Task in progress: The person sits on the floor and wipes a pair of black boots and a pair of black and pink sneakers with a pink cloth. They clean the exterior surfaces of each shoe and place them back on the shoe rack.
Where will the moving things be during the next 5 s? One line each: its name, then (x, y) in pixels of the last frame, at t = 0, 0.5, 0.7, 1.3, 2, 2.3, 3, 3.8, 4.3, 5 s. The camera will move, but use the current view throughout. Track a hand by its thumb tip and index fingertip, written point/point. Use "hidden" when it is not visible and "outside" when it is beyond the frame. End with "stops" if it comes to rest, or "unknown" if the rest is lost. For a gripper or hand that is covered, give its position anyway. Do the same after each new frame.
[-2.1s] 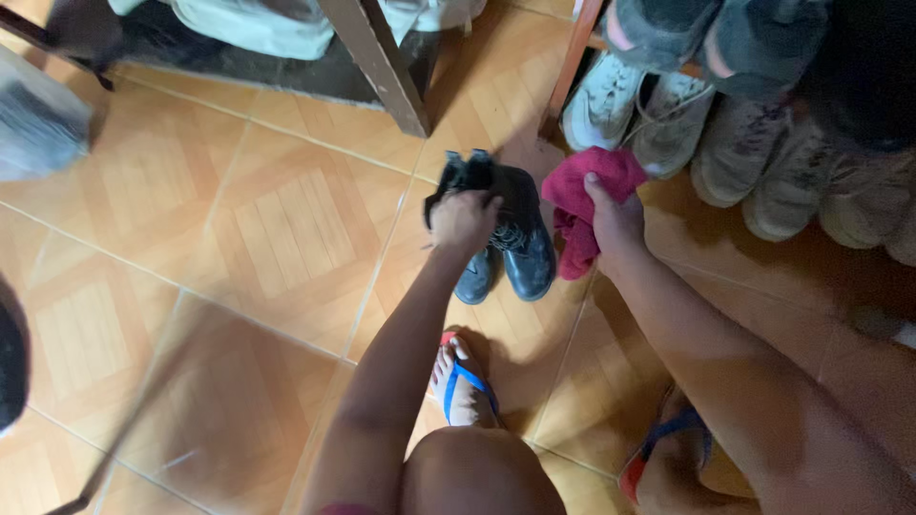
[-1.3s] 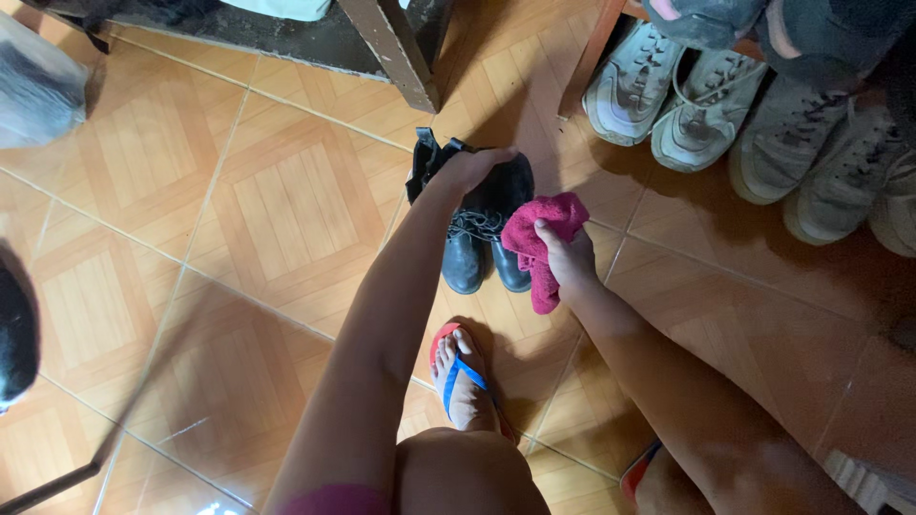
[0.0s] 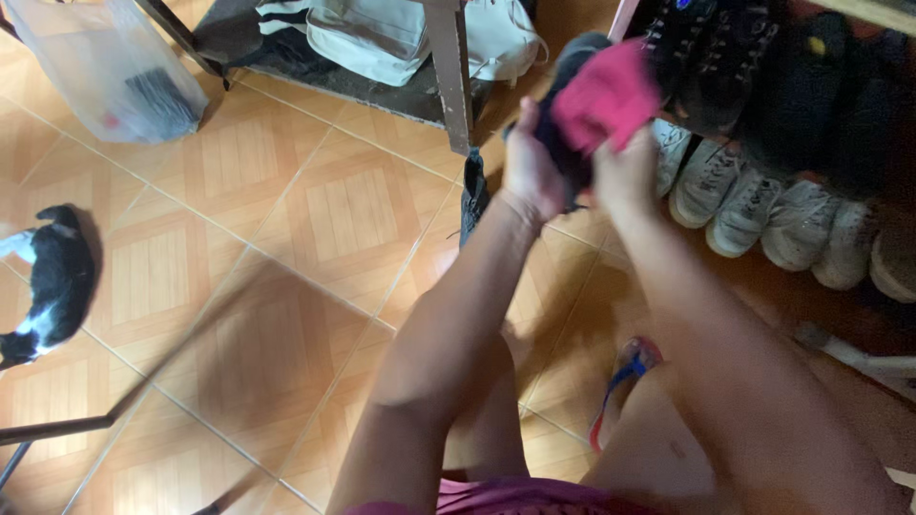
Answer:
pink cloth: (604, 97) (582, 102) (672, 51) (697, 55) (749, 40) (671, 63) (748, 45) (826, 35) (791, 19) (671, 59)
black lace-up boot: (561, 122) (603, 25) (608, 35) (622, 50) (648, 113) (584, 131) (643, 134) (699, 80) (631, 140) (611, 211)
left hand: (527, 97)/(586, 89) (480, 64)/(547, 35) (507, 63)/(575, 36) (547, 57)/(613, 43) (647, 150)/(659, 130) (620, 162)/(639, 137) (642, 125)/(656, 106) (568, 49)/(522, 26) (628, 132)/(617, 136) (624, 164)/(622, 161)
right hand: (587, 128)/(598, 96) (561, 137)/(571, 102) (645, 69)/(674, 36) (688, 56)/(690, 43) (741, 47)/(743, 34) (661, 83)/(685, 53) (737, 54)/(771, 36) (711, 113)/(757, 7) (741, 29)/(769, 15) (634, 100)/(670, 62)

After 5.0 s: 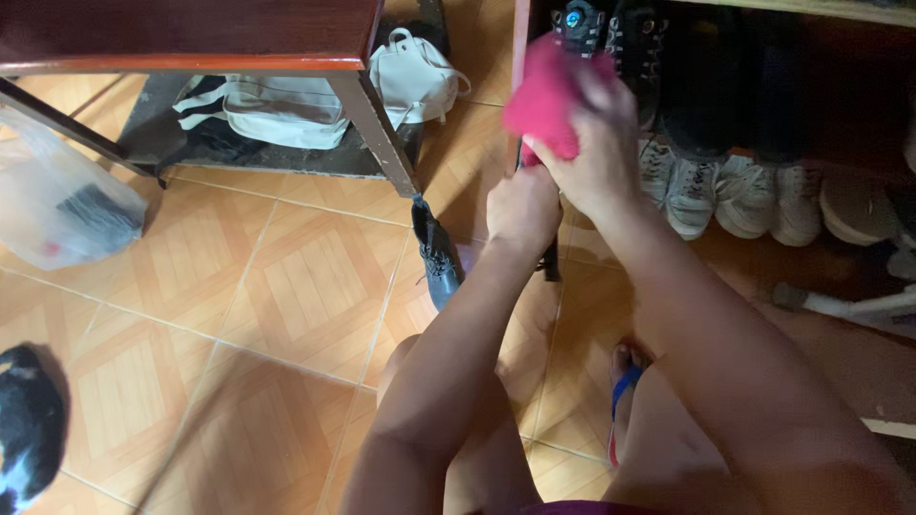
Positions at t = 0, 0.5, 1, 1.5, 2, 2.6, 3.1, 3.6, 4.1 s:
pink cloth: (551, 97) (614, 68) (650, 63) (584, 105) (547, 122) (575, 109) (600, 117) (555, 106) (589, 107)
black lace-up boot: (547, 236) (567, 187) (552, 151) (540, 163) (555, 183) (532, 144) (550, 136) (543, 164) (553, 146)
left hand: (546, 190)/(545, 186) (562, 177)/(543, 175) (524, 136)/(531, 140) (512, 141)/(519, 139) (524, 156)/(533, 145) (519, 149)/(517, 120) (527, 151)/(522, 117) (521, 137)/(518, 105) (535, 150)/(531, 116)
right hand: (529, 139)/(550, 101) (614, 73)/(612, 73) (637, 53)/(641, 49) (582, 130)/(586, 112) (553, 142)/(554, 127) (567, 135)/(557, 114) (594, 145)/(600, 117) (561, 134)/(559, 114) (595, 127)/(590, 104)

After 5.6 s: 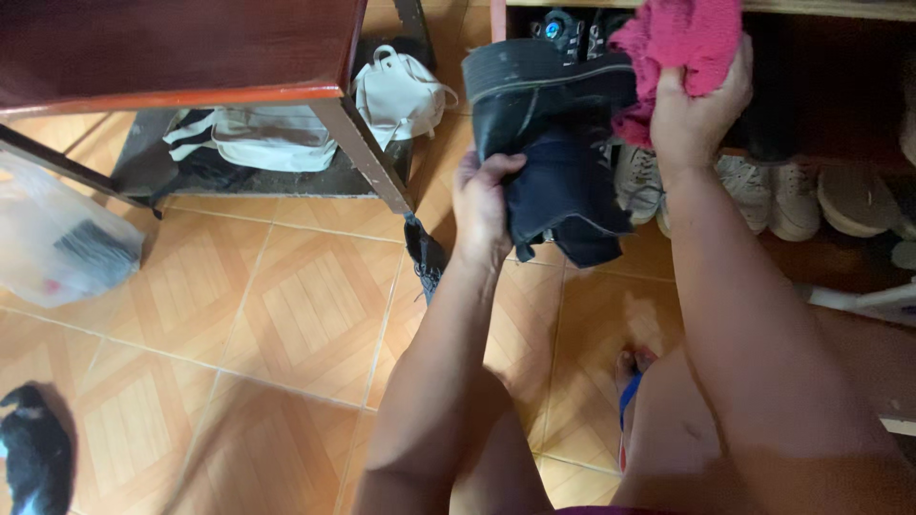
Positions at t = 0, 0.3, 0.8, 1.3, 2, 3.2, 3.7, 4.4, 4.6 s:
pink cloth: (681, 54) (655, 104) (621, 150) (606, 186) (593, 120) (558, 107) (587, 121) (529, 134) (575, 136)
black lace-up boot: (555, 143) (541, 114) (578, 80) (604, 95) (643, 35) (480, 103) (578, 50) (517, 228) (539, 210)
left hand: (516, 159)/(511, 132) (484, 150)/(499, 133) (462, 144)/(500, 135) (450, 151)/(480, 151) (596, 179)/(557, 113) (547, 145)/(525, 130) (541, 146)/(508, 102) (513, 155)/(458, 114) (535, 162)/(519, 108)
right hand: (674, 49)/(693, 26) (656, 101)/(676, 64) (614, 140)/(631, 52) (605, 149)/(609, 96) (644, 66)/(610, 69) (615, 72)/(598, 51) (683, 62)/(606, 53) (527, 143)/(523, 103) (578, 125)/(537, 86)

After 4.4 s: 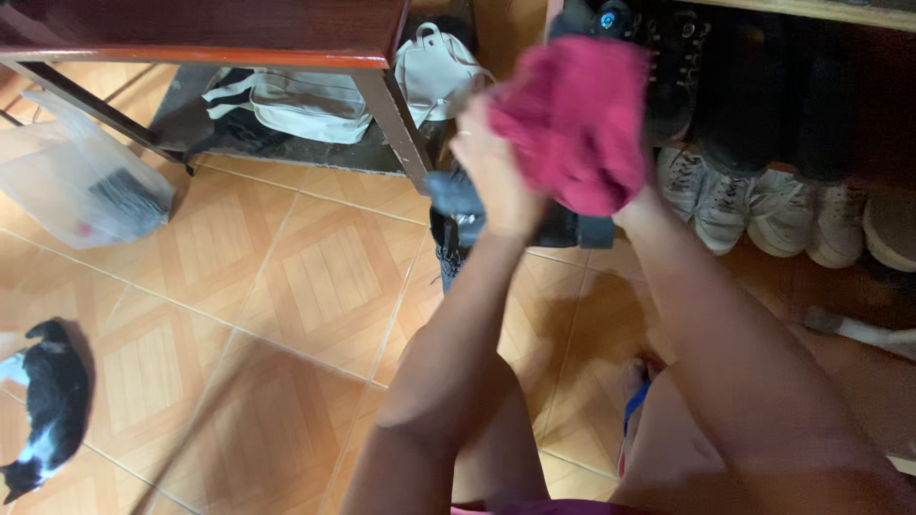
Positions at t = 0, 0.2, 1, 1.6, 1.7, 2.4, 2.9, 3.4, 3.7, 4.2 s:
pink cloth: (575, 122) (625, 126) (560, 143) (576, 139) (595, 128) (554, 137) (512, 132) (515, 105) (518, 114) (544, 127)
black lace-up boot: (551, 217) (576, 201) (562, 143) (569, 218) (571, 220) (591, 185) (580, 148) (578, 135) (572, 142) (596, 134)
left hand: (556, 142)/(505, 94) (578, 151)/(570, 92) (559, 112)/(527, 86) (566, 137)/(527, 102) (570, 122)/(544, 105) (526, 120)/(534, 100) (525, 127)/(541, 114) (520, 124)/(536, 113) (530, 131)/(549, 129) (539, 122)/(554, 115)
right hand: (573, 130)/(572, 90) (629, 115)/(589, 73) (558, 122)/(586, 44) (555, 168)/(589, 73) (565, 166)/(597, 81) (551, 160)/(570, 81) (548, 182)/(579, 82) (560, 174)/(594, 69) (570, 178)/(587, 85) (560, 157)/(611, 73)

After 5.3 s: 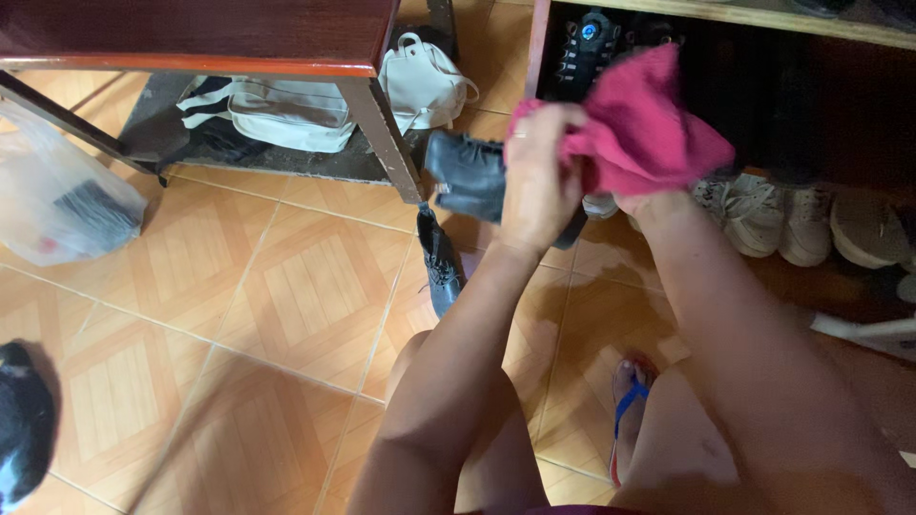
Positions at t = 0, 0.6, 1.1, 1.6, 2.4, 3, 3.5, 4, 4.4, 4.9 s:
pink cloth: (637, 132) (470, 156) (599, 146) (637, 135) (531, 88) (600, 128) (590, 110) (691, 132) (703, 150) (706, 160)
black lace-up boot: (494, 179) (602, 95) (722, 86) (716, 189) (613, 266) (583, 272) (779, 120) outside outside outside
left hand: (568, 162)/(574, 117) (414, 125)/(451, 93) (624, 207)/(593, 146) (612, 172)/(626, 123) (537, 125)/(515, 98) (557, 154)/(561, 121) (574, 132)/(556, 104) (668, 151)/(653, 121) (679, 166)/(673, 132) (678, 179)/(672, 148)
right hand: (627, 121)/(607, 90) (677, 109)/(657, 93) (672, 117)/(645, 90) (588, 173)/(569, 163) (563, 182)/(549, 190) (547, 182)/(534, 186) (805, 78)/(753, 62) outside outside outside

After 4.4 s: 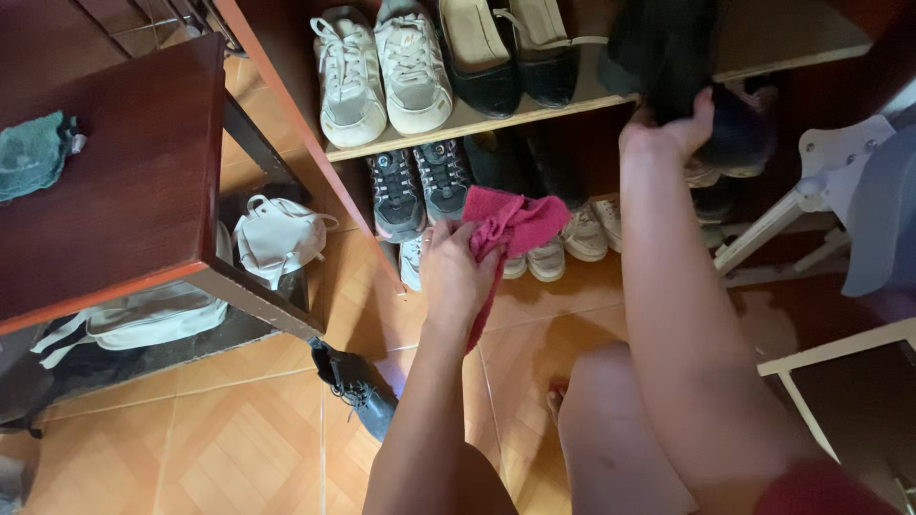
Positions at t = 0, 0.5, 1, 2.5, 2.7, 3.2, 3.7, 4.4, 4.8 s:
pink cloth: (511, 229) (519, 233) (530, 241) (344, 334) (374, 354) (338, 326) (227, 310) (332, 238) (376, 235)
black lace-up boot: (684, 69) (665, 74) (695, 60) hidden hidden hidden hidden hidden hidden
black lace-up boot: (358, 389) (358, 389) (358, 389) (358, 389) (350, 392) (346, 391) (331, 310) (350, 306) (301, 256)
left hand: (500, 247)/(483, 223) (506, 255)/(491, 233) (517, 265)/(499, 241) (349, 322)/(333, 316) (367, 374)/(346, 366) (321, 330)/(308, 329) (216, 312)/(226, 277) (331, 260)/(314, 224) (393, 257)/(364, 223)
right hand: (711, 87)/(690, 79) (706, 78)/(719, 113) (738, 80)/(761, 103) (349, 291)/(349, 278) (347, 284)/(350, 273) (423, 257)/(427, 245) (370, 266)/(356, 296) (366, 261)/(376, 252) (384, 216)/(376, 203)

